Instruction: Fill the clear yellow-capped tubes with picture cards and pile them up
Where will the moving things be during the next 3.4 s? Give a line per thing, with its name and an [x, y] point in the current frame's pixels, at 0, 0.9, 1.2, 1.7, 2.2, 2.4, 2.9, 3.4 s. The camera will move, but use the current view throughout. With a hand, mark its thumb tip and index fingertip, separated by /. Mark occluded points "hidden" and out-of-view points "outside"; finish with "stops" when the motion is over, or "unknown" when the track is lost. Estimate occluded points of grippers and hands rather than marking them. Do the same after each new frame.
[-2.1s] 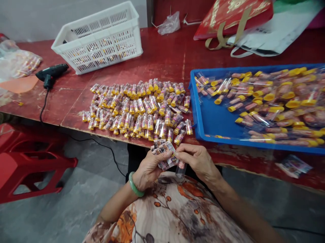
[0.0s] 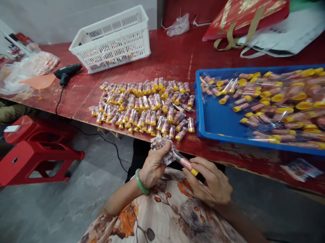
stack of picture cards: [162, 148] [164, 149] [164, 149] [168, 152] [168, 154] [164, 152] [128, 121] [128, 115]
clear yellow-capped tube: [185, 163] [179, 157] [175, 155] [178, 153] [178, 151] [175, 151] [137, 122] hidden
left hand: [171, 142]/[168, 143] [176, 147]/[172, 145] [174, 150]/[171, 147] [181, 157]/[176, 154] [181, 155]/[176, 152] [181, 156]/[176, 154] [142, 124]/[137, 128] [137, 114]/[131, 123]
right hand: [186, 170]/[188, 165] [178, 166]/[181, 162] [187, 163]/[182, 157] [187, 164]/[184, 160] [186, 162]/[183, 161] [184, 162]/[182, 163] [174, 162]/[174, 161] [184, 162]/[185, 165]

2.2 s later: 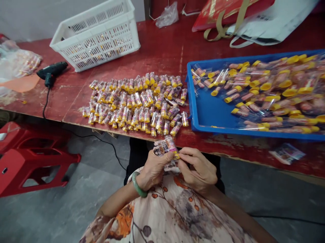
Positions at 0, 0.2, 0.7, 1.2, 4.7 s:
stack of picture cards: [162, 151] [159, 150] [120, 121] [120, 115] [247, 135]
clear yellow-capped tube: [172, 148] [170, 147] [129, 121] hidden hidden
left hand: [175, 152]/[171, 148] [175, 153]/[170, 150] [134, 123]/[129, 127] [129, 113]/[123, 122] [270, 134]/[250, 134]
right hand: [181, 157]/[178, 157] [179, 158]/[176, 159] [169, 158]/[169, 158] [179, 157]/[180, 160] outside/[316, 185]

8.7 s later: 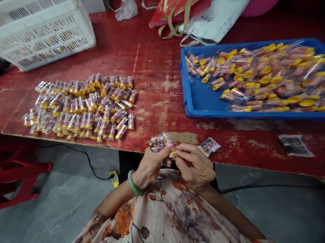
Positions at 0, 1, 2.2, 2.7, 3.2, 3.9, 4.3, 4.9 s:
stack of picture cards: [158, 144] [157, 144] [158, 145] [159, 148] [159, 148] [133, 132] [141, 152] [152, 137]
clear yellow-capped tube: [170, 145] [168, 145] [170, 146] [172, 148] [171, 150] [153, 110] [134, 82] [137, 81]
left hand: [172, 148]/[170, 150] [168, 147]/[171, 149] [170, 149]/[171, 147] [170, 151]/[173, 151] [170, 151]/[172, 152] [141, 128]/[145, 131] [145, 145]/[149, 145] [159, 133]/[161, 132]
right hand: [179, 153]/[176, 154] [175, 158]/[178, 151] [181, 162]/[184, 142] [180, 147]/[179, 132] [172, 147]/[173, 137] [147, 105]/[151, 103] [128, 71]/[133, 70] [205, 113]/[203, 115]

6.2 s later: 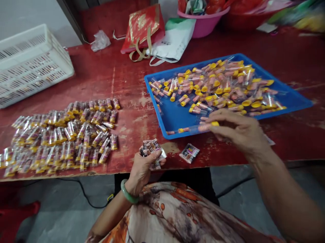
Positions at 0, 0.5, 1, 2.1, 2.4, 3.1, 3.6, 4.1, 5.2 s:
stack of picture cards: [152, 152] [148, 154] [141, 154] [139, 158] [143, 161] [144, 163] [136, 161] [114, 165] [139, 161]
clear yellow-capped tube: [205, 127] [163, 170] [169, 166] [150, 156] [154, 157] [154, 157] [145, 157] hidden [117, 116]
left hand: [162, 151]/[160, 150] [156, 152]/[155, 152] [147, 149]/[149, 151] [149, 156]/[150, 155] [155, 162]/[155, 158] [156, 165]/[157, 163] [148, 167]/[149, 160] [115, 157]/[122, 157] [150, 159]/[147, 154]
right hand: [205, 127]/[205, 126] [159, 158]/[159, 163] [174, 167]/[170, 163] [161, 168]/[155, 160] [164, 165]/[159, 162] [162, 167]/[157, 168] [148, 159]/[150, 150] unknown

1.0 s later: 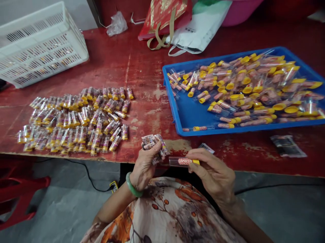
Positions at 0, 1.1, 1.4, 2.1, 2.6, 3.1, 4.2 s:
stack of picture cards: [154, 146] [152, 150] [157, 153] [157, 155] [148, 153] [125, 153] [153, 152]
clear yellow-capped tube: [184, 162] [164, 149] [169, 151] [168, 151] [158, 150] hidden [130, 105]
left hand: [162, 142]/[163, 144] [165, 149]/[163, 148] [171, 156]/[169, 152] [171, 159]/[170, 157] [162, 160]/[161, 153] [128, 145]/[134, 146] [166, 152]/[161, 147]
right hand: [190, 164]/[187, 159] [175, 163]/[172, 154] [180, 160]/[176, 157] [177, 162]/[173, 162] [162, 152]/[164, 143] unknown

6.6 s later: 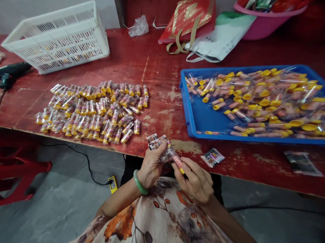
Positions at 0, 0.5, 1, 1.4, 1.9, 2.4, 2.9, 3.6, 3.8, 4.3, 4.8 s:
stack of picture cards: [157, 146] [156, 145] [165, 150] [167, 152] [163, 146] [149, 140] [148, 136] [138, 138] [139, 136] [157, 141] [154, 142]
clear yellow-capped tube: [176, 160] [174, 155] [177, 154] [178, 154] [173, 148] [157, 140] [155, 130] [147, 101] stops
clear yellow-capped tube: hidden hidden hidden hidden hidden hidden hidden hidden hidden [228, 102] [187, 144]
left hand: [167, 141]/[167, 144] [168, 144]/[165, 145] [179, 155]/[177, 153] [182, 161]/[179, 155] [175, 152]/[174, 149] [158, 144]/[158, 143] [154, 130]/[155, 133] [143, 135]/[145, 133] [148, 135]/[147, 134] [165, 139]/[161, 137] [165, 142]/[161, 138]
right hand: [175, 166]/[180, 163] [177, 170]/[177, 162] [176, 164]/[184, 156] [174, 160]/[184, 153] [172, 159]/[178, 149] [162, 152]/[160, 144] [161, 137]/[157, 134] [150, 108]/[148, 104] [182, 106]/[178, 103] [221, 104]/[219, 99] [195, 143]/[192, 140]

